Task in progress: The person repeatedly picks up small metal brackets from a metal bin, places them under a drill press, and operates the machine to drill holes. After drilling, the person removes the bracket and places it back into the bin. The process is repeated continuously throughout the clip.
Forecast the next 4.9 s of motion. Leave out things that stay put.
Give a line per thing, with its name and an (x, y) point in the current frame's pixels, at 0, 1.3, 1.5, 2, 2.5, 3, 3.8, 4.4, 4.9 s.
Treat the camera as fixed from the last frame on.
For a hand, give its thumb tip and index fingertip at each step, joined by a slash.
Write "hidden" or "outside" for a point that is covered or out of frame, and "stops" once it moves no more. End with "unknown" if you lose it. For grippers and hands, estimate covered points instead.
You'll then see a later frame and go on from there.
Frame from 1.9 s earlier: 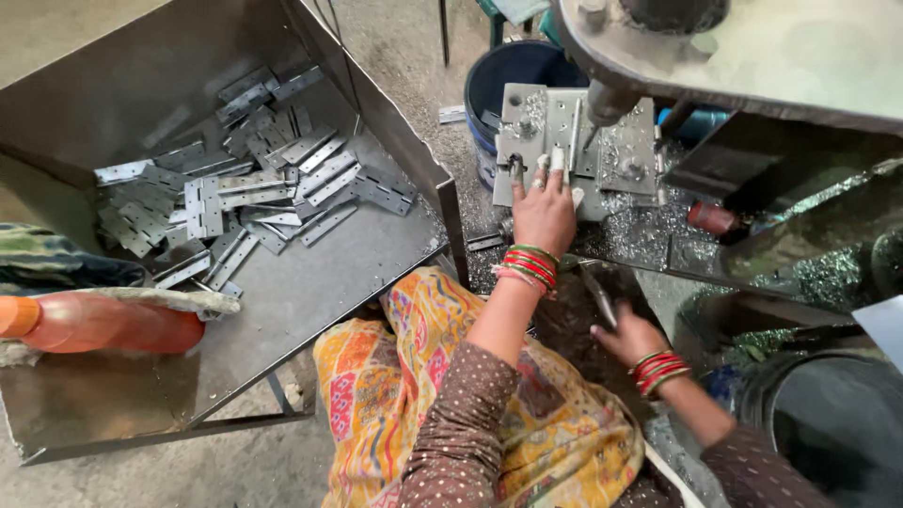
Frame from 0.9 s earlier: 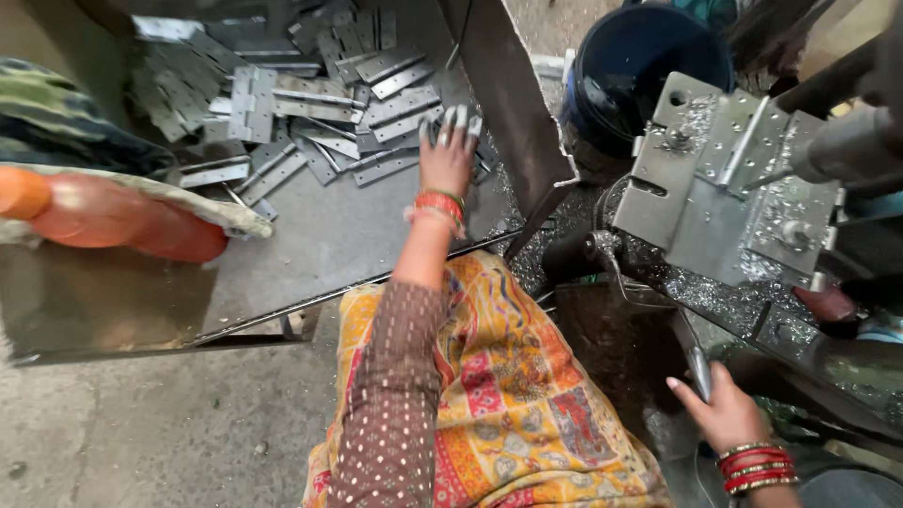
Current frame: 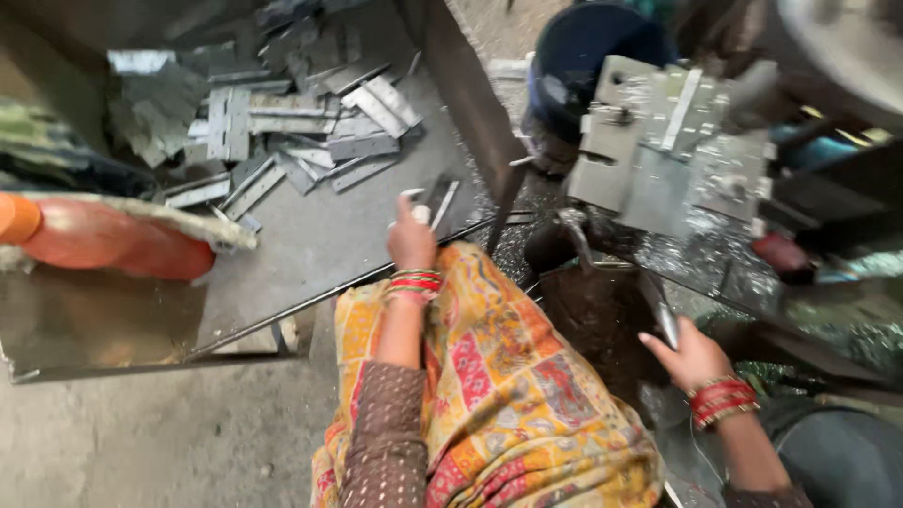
drill press feed lever: (666, 322) (632, 321) (633, 322) (632, 322) (635, 323) (641, 316) (652, 311) stops
steel hinge bracket: (439, 203) (668, 172) (667, 174) (667, 154) (682, 132) (685, 113) (678, 246) (664, 145) (647, 186)
left hand: (419, 220)/(412, 206) (647, 217)/(641, 189) (644, 229)/(633, 207) (646, 210)/(635, 184) (653, 187)/(648, 168) (649, 169)/(646, 158) (659, 265)/(658, 247) (644, 186)/(643, 168) (663, 238)/(620, 192)
right hand: (642, 334)/(671, 335) (622, 331)/(644, 330) (616, 336)/(643, 328) (620, 335)/(643, 329) (622, 333)/(647, 329) (628, 335)/(656, 335) (637, 331)/(666, 323) stops

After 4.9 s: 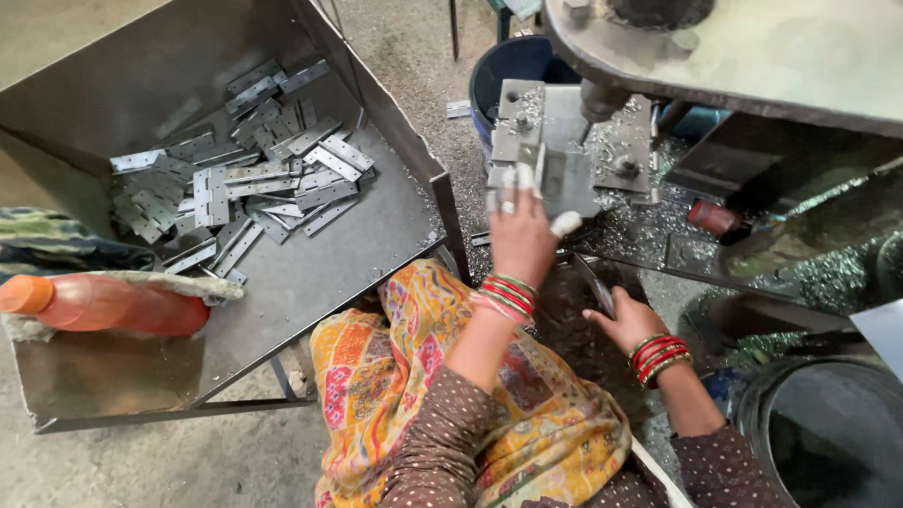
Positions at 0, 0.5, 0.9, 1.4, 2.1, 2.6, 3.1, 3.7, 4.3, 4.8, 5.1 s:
drill press feed lever: (600, 291) (596, 304) (601, 286) (601, 288) (603, 285) (597, 301) (595, 305) (598, 304) (652, 291) (696, 321) (665, 312)
steel hinge bracket: (540, 175) (568, 168) (564, 166) (565, 166) (563, 160) (563, 151) (570, 129) (571, 108) stops
steel hinge bracket: (341, 157) (341, 157) (341, 157) (341, 157) (341, 157) (341, 157) (341, 157) (341, 157) (341, 157) (363, 169) (375, 176)
left hand: (571, 217)/(527, 186) (564, 205)/(559, 187) (563, 202)/(552, 185) (561, 205)/(555, 189) (567, 200)/(553, 187) (559, 208)/(554, 189) (565, 199)/(561, 189) (562, 188)/(564, 174) (372, 190)/(344, 175) unknown
right hand: (585, 314)/(617, 306) (587, 316)/(609, 313) (590, 316)/(621, 295) (586, 315)/(620, 299) (584, 312)/(615, 298) (576, 318)/(610, 289) (577, 320)/(606, 307) (578, 319)/(602, 303) (648, 303)/(650, 312) (666, 334)/(680, 331) (643, 328)/(655, 326)

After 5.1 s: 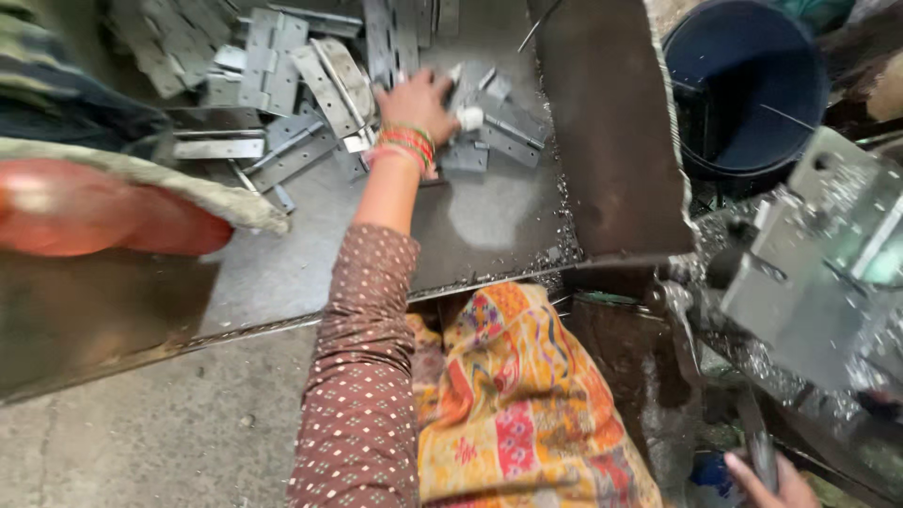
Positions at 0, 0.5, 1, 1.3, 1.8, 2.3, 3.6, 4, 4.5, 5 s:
drill press feed lever: (759, 449) (756, 423) (758, 429) (755, 425) (757, 428) (757, 424) (730, 407) (716, 398) (715, 405) (705, 410)
steel hinge bracket: (878, 240) (878, 240) (878, 240) (878, 240) (878, 240) (878, 240) (878, 240) (878, 240) outside outside
steel hinge bracket: (505, 130) (514, 224) (544, 257) (505, 259) (514, 255) (516, 258) (679, 317) (822, 331) (831, 307) (836, 310)
steel hinge bracket: hidden (457, 215) (490, 223) (489, 224) stops
left hand: (461, 121)/(450, 77) (504, 238)/(462, 201) (520, 250)/(522, 237) (458, 224)/(452, 209) (514, 273)/(514, 253) (502, 274)/(503, 244) (653, 347)/(628, 328) (779, 366)/(784, 319) (778, 357)/(779, 325) (782, 356)/(780, 326)
right hand: (726, 452)/(734, 450) (730, 437)/(739, 435) (731, 442)/(737, 441) (728, 439)/(734, 439) (729, 441)/(738, 441) (727, 438)/(738, 434) (704, 425)/(722, 425) (696, 417)/(714, 413) (696, 425)/(718, 417) (677, 430)/(714, 420)

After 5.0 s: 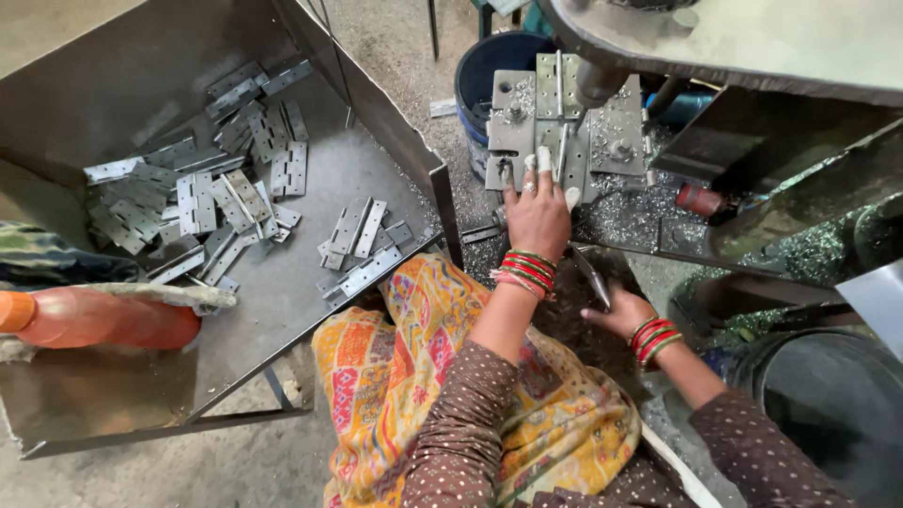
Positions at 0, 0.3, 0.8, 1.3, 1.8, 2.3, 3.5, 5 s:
steel hinge bracket: (562, 154) (562, 152) (560, 139) (561, 125) (564, 117) (563, 100) (541, 153) (562, 153)
left hand: (556, 197)/(549, 183) (557, 195)/(550, 180) (568, 176)/(552, 166) (558, 183)/(552, 172) (563, 172)/(556, 165) (554, 157)/(553, 158) (540, 187)/(516, 159) (557, 198)/(552, 188)
right hand: (581, 306)/(609, 288) (582, 303)/(610, 284) (589, 299)/(620, 285) (591, 300)/(622, 286) (587, 304)/(616, 289) (581, 309)/(606, 290) (603, 279)/(626, 259) (575, 305)/(598, 298)

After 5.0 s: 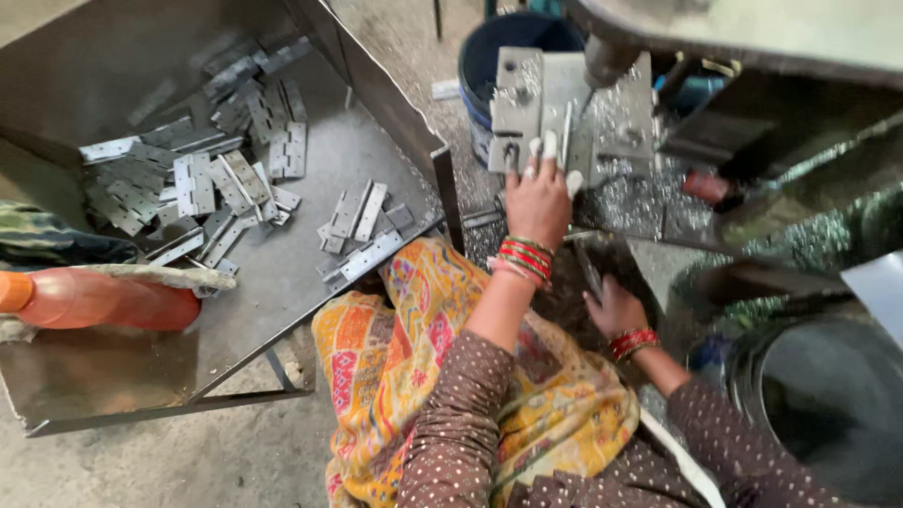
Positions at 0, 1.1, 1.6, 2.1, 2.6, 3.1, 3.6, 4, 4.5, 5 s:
drill press feed lever: (591, 279) (593, 279) (603, 271) (624, 268) (638, 262) (622, 263) (605, 259) (600, 256) (596, 275) (602, 259)
steel hinge bracket: (566, 135) (572, 97) (570, 82) (570, 81) (570, 81) (570, 81) (570, 81) (568, 84) (570, 72) (569, 59)
steel hinge bracket: (360, 210) (360, 210) (360, 210) (360, 210) (366, 200) (367, 195) (543, 151) (568, 158) (567, 142) (565, 126)
left hand: (560, 182)/(554, 172) (568, 158)/(564, 154) (564, 146)/(563, 142) (431, 215)/(417, 191) (382, 223)/(367, 206) (354, 221)/(345, 214) (542, 199)/(537, 171) (560, 207)/(557, 184) (562, 189)/(555, 177) (566, 170)/(558, 161)
right hand: (576, 290)/(599, 283) (583, 288)/(607, 282) (590, 288)/(618, 281) (604, 287)/(632, 286) (622, 283)/(641, 273) (605, 281)/(630, 271) (595, 281)/(622, 268) (592, 282)/(621, 268) (584, 292)/(610, 283) (591, 286)/(621, 275)

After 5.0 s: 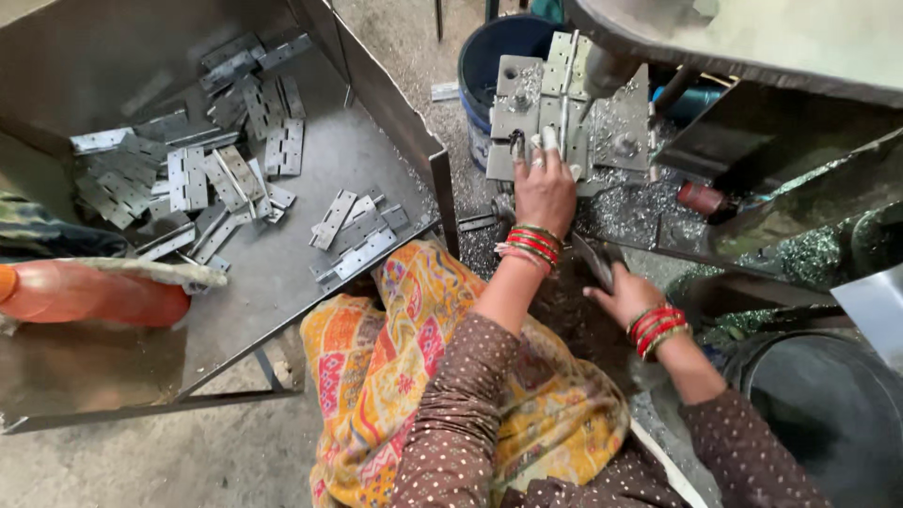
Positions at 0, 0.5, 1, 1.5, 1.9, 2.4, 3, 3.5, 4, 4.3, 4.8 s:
drill press feed lever: (597, 265) (598, 269) (593, 280) (586, 288) (595, 270) (594, 267) (596, 268) (586, 284) (587, 282) (598, 271) (591, 283)
steel hinge bracket: (563, 131) (565, 119) (570, 105) (570, 87) (567, 165) (539, 154) (567, 153) (566, 145) (564, 126) (565, 125) (569, 108)
left hand: (562, 175)/(555, 166) (559, 173)/(555, 160) (558, 162)/(555, 151) (555, 142)/(555, 137) (564, 214)/(561, 195) (577, 179)/(578, 165) (570, 195)/(558, 169) (562, 186)/(553, 167) (566, 168)/(553, 152) (564, 176)/(555, 166) (559, 170)/(557, 159)
right hand: (585, 292)/(615, 282) (582, 294)/(610, 283) (579, 298)/(607, 288) (574, 303)/(598, 291) (583, 293)/(612, 281) (584, 292)/(612, 285) (585, 290)/(612, 280) (572, 298)/(597, 290) (575, 299)/(600, 290) (581, 295)/(612, 279) (579, 300)/(608, 287)

